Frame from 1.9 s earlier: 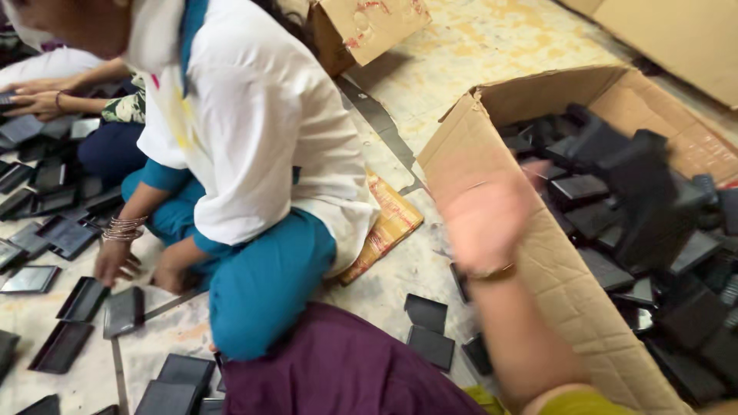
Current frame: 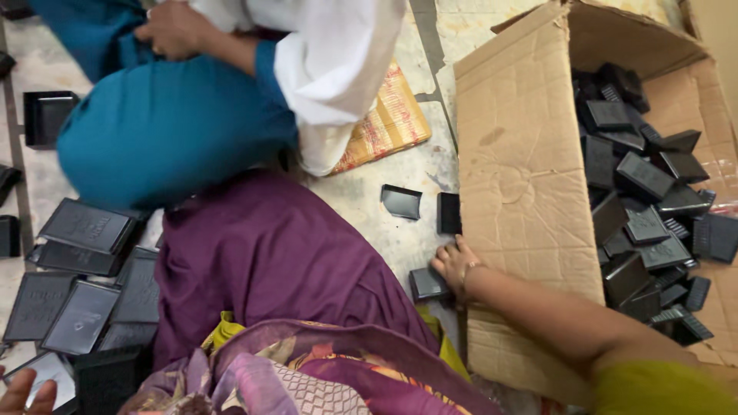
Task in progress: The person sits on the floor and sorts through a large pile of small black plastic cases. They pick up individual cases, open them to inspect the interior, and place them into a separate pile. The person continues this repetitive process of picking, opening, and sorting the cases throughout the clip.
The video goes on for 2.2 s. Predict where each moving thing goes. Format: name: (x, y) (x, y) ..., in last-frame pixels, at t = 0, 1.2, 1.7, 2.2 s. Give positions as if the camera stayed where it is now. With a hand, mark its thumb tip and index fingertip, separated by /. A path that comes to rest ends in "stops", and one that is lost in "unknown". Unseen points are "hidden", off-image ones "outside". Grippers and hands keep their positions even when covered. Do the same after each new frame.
left hand: (49, 355)/(23, 344) (103, 342)/(64, 340) outside (68, 309)/(51, 322)
right hand: (457, 300)/(431, 259) (480, 192)/(497, 176) (334, 197)/(332, 160) outside

